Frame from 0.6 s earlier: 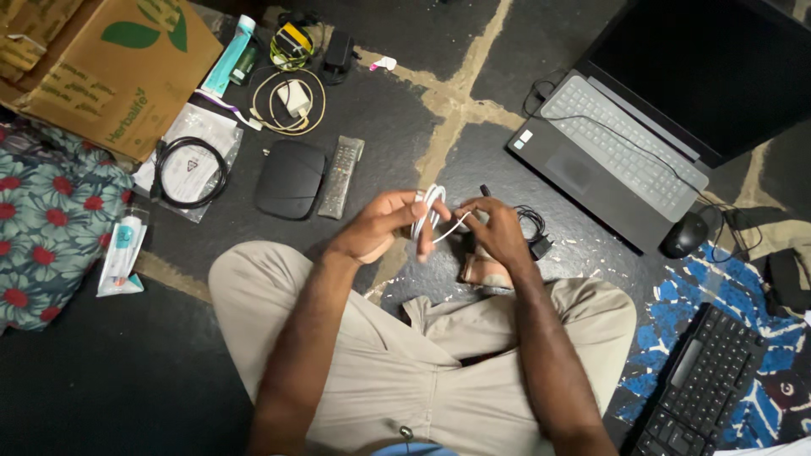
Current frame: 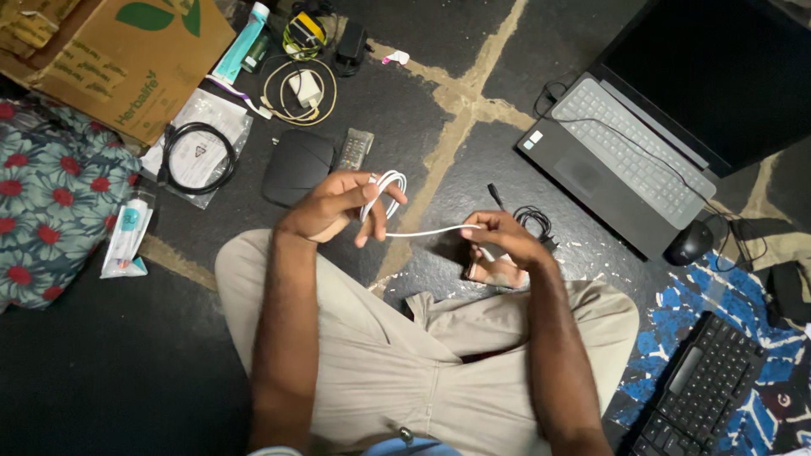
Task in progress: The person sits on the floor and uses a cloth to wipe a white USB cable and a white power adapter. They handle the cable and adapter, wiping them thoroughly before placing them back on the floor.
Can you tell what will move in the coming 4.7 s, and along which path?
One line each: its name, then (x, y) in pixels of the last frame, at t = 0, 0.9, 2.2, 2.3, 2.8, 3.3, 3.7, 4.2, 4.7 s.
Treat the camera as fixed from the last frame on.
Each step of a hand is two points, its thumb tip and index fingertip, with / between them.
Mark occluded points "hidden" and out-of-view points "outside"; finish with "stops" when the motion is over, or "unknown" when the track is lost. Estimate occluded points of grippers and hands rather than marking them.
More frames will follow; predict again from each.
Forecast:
white power adapter with USB cable: (403, 215) (453, 208) (456, 231) (455, 230) (446, 216) (445, 216) (443, 198) (453, 189) (450, 199)
left hand: (372, 185)/(400, 202) (427, 222)/(436, 240) (424, 224)/(432, 244) (423, 223)/(431, 242) (417, 216)/(427, 235) (413, 210)/(425, 226) (421, 215)/(432, 229) (430, 192)/(441, 194) (439, 180)/(455, 181)
right hand: (465, 234)/(463, 238) (504, 197)/(504, 181) (512, 206)/(507, 177) (507, 207)/(504, 179) (500, 198)/(495, 196) (499, 206)/(506, 185) (510, 189)/(508, 187) (490, 219)/(479, 193) (463, 231)/(464, 199)

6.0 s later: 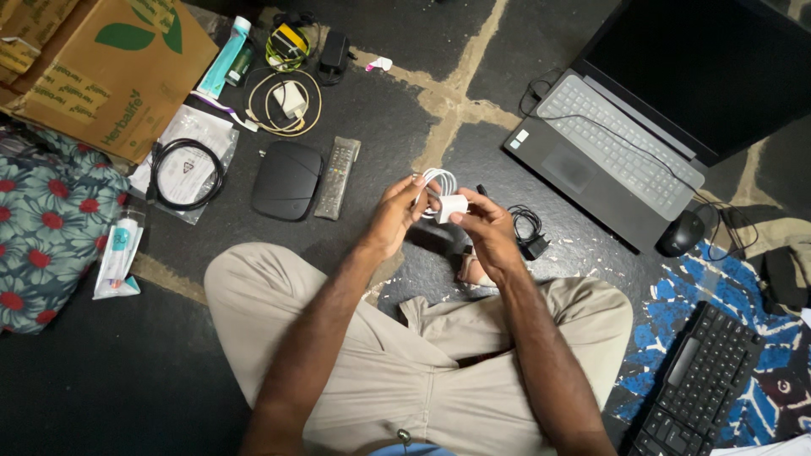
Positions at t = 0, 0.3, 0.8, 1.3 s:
left hand: (419, 178)/(436, 192) (420, 182)/(430, 198) (420, 184)/(425, 202) (442, 199)/(424, 179)

